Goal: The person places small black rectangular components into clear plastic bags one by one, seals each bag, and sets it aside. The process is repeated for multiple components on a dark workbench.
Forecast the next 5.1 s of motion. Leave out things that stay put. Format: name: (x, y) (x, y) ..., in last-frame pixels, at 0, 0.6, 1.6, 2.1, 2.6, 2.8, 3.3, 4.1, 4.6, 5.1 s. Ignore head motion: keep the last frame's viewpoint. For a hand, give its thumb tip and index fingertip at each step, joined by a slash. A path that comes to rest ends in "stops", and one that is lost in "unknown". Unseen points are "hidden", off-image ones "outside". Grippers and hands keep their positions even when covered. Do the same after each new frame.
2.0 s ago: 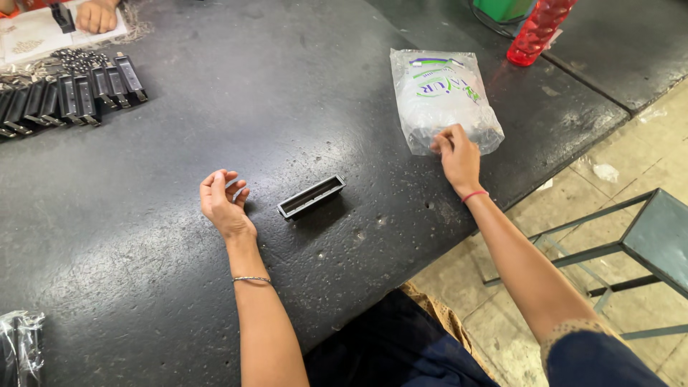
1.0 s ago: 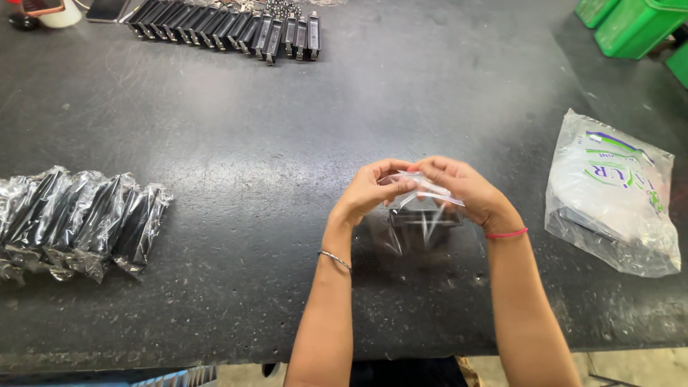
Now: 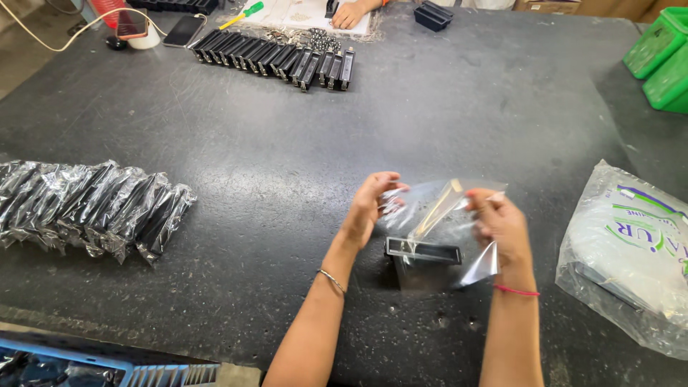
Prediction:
small clear plastic bag: (443, 231) (403, 274) (399, 262) (406, 269) (407, 269) (407, 270) (405, 271) (397, 270) (401, 263) (398, 307)
left hand: (388, 180)/(399, 180) (418, 232)/(420, 211) (407, 198)/(407, 197) (411, 193)/(410, 208) (414, 198)/(412, 198) (416, 199)/(413, 200) (412, 191)/(415, 202) (390, 182)/(390, 197) (394, 191)/(393, 208) (400, 208)/(404, 200)
right hand: (479, 197)/(471, 195) (413, 222)/(416, 217) (420, 207)/(420, 205) (430, 205)/(424, 208) (424, 201)/(428, 203) (428, 202)/(428, 204) (426, 198)/(424, 204) (425, 212)/(420, 220) (468, 196)/(460, 217) (420, 257)/(399, 254)

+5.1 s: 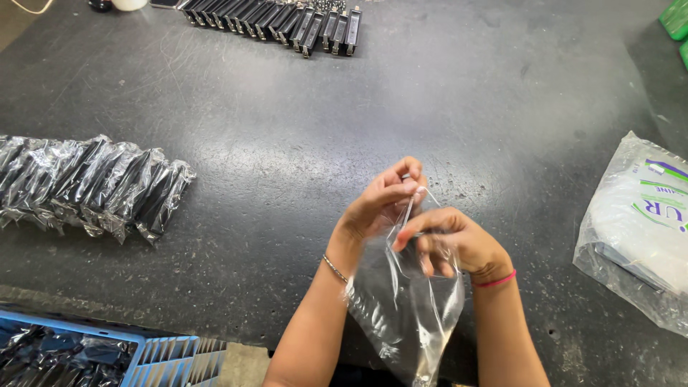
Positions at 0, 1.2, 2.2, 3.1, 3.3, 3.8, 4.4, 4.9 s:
small clear plastic bag: (409, 290) (512, 189) (395, 157) (396, 174) (400, 190) (386, 178) (381, 178) (403, 158)
left hand: (412, 188)/(415, 179) (461, 247)/(455, 237) (344, 143)/(344, 149) (355, 150)/(347, 148) (381, 148)/(360, 129) (433, 196)/(432, 165) (428, 188)/(423, 174) (390, 173)/(398, 162)
right hand: (432, 240)/(410, 236) (468, 160)/(515, 142) (401, 213)/(452, 138) (453, 182)/(447, 170) (440, 179)/(442, 174) (437, 180)/(439, 174) (430, 182)/(429, 172) (438, 179)/(442, 169)

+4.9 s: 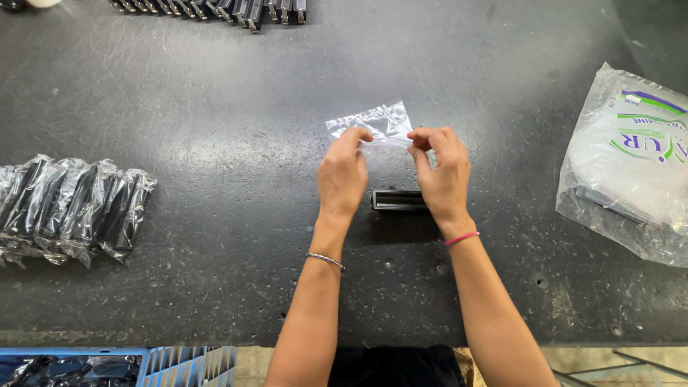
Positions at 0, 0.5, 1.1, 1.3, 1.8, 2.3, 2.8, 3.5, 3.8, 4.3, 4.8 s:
black rectangular component: (409, 201) (409, 201) (419, 179) (417, 180) (424, 165) (410, 149) (396, 144) (380, 168) (362, 190) (372, 197) (371, 223)
small clear plastic bag: (371, 131) (338, 131) (341, 129) (354, 130) (358, 147) (377, 135) (388, 142) (390, 166) (387, 191) (390, 193) (380, 218)
left hand: (361, 149)/(367, 136) (337, 149)/(350, 129) (385, 179)/(386, 130) (382, 173)/(399, 134) (385, 177)/(406, 132) (404, 184)/(428, 138) (413, 185)/(435, 134) (424, 204)/(450, 149) (436, 202)/(447, 140) (381, 170)/(368, 147) (397, 193)/(371, 186)
right hand: (410, 148)/(412, 137) (411, 179)/(421, 147) (418, 176)/(409, 170) (416, 173)/(408, 175) (429, 156)/(415, 153) (421, 154)/(409, 142) (417, 169)/(415, 153) (416, 192)/(404, 177) (418, 200)/(407, 191) (458, 132)/(446, 129) (462, 130)/(453, 129)

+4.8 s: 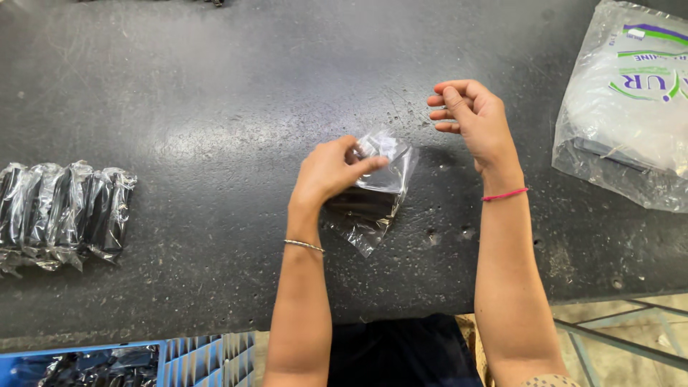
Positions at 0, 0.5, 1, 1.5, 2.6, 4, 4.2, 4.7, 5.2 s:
black rectangular component: (360, 198) (361, 198) (355, 201) (355, 151) (364, 159) (364, 168) (366, 165) (364, 145) (366, 141)
small clear plastic bag: (371, 191) (372, 196) (365, 190) (351, 139) (357, 149) (364, 162) (367, 159) (371, 137) (373, 133)
left hand: (386, 164)/(359, 159) (395, 178)/(366, 160) (387, 177)/(369, 173) (344, 106)/(341, 118) (348, 122)/(339, 122) (373, 138)/(343, 95) (380, 138)/(372, 111) (378, 129)/(366, 111) (375, 133)/(366, 106)
right hand: (448, 89)/(439, 89) (439, 92)/(431, 94) (428, 104)/(420, 103) (370, 137)/(364, 127) (381, 139)/(372, 132) (382, 151)/(371, 133) (384, 150)/(376, 129) (399, 121)/(391, 105) (397, 114)/(386, 107)

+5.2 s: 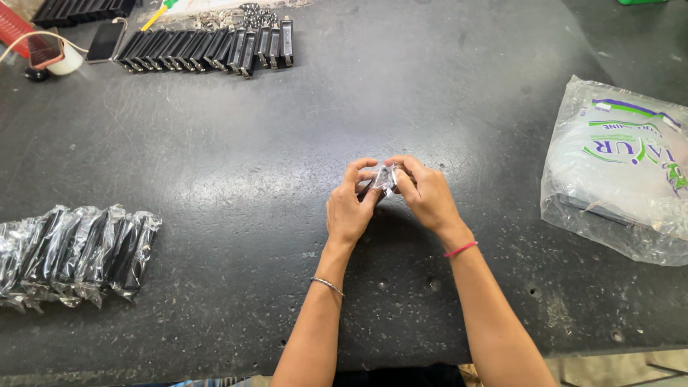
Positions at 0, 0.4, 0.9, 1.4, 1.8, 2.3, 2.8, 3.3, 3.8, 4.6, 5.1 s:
left hand: (379, 187)/(371, 163) (375, 188)/(380, 159) (370, 187)/(382, 163) (376, 184)/(386, 161) (374, 186)/(385, 163) (378, 188)/(391, 166) (380, 186)/(388, 167) (379, 184)/(387, 166) (377, 183)/(383, 166) stops
right hand: (398, 171)/(388, 164) (395, 169)/(386, 168) (394, 170)/(388, 168) (410, 167)/(393, 165) (403, 179)/(389, 168) (386, 188)/(390, 175) (399, 173)/(389, 172) (394, 168)/(390, 173) (407, 160)/(390, 172) (395, 172)/(386, 170) (397, 172)/(384, 168)

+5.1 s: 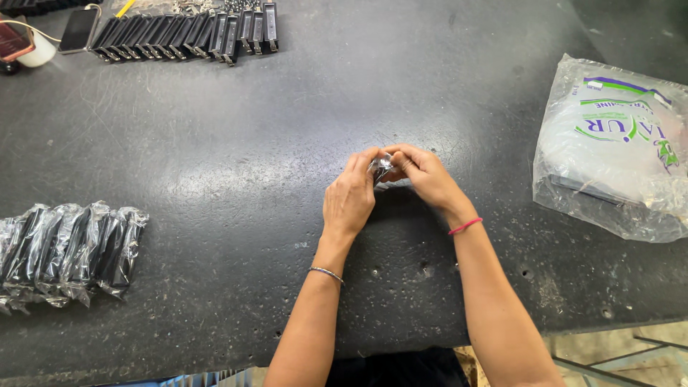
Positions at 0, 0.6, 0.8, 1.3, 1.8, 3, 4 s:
black rectangular component: (372, 180) (369, 182) (371, 185) (373, 186) (374, 186) (361, 183) (148, 250)
small clear plastic bag: (377, 172) (375, 175) (377, 177) (380, 178) (379, 179) (361, 177) (148, 250)
left hand: (372, 170)/(377, 151) (371, 170)/(374, 149) (374, 173)/(380, 153) (373, 173)/(381, 153) (374, 174)/(384, 154) (375, 166)/(367, 149) (315, 179)/(296, 159)
right hand: (394, 157)/(380, 153) (390, 174)/(379, 154) (391, 166)/(381, 158) (392, 162)/(381, 158) (394, 160)/(383, 160) (383, 152)/(379, 136) (386, 146)/(383, 142)

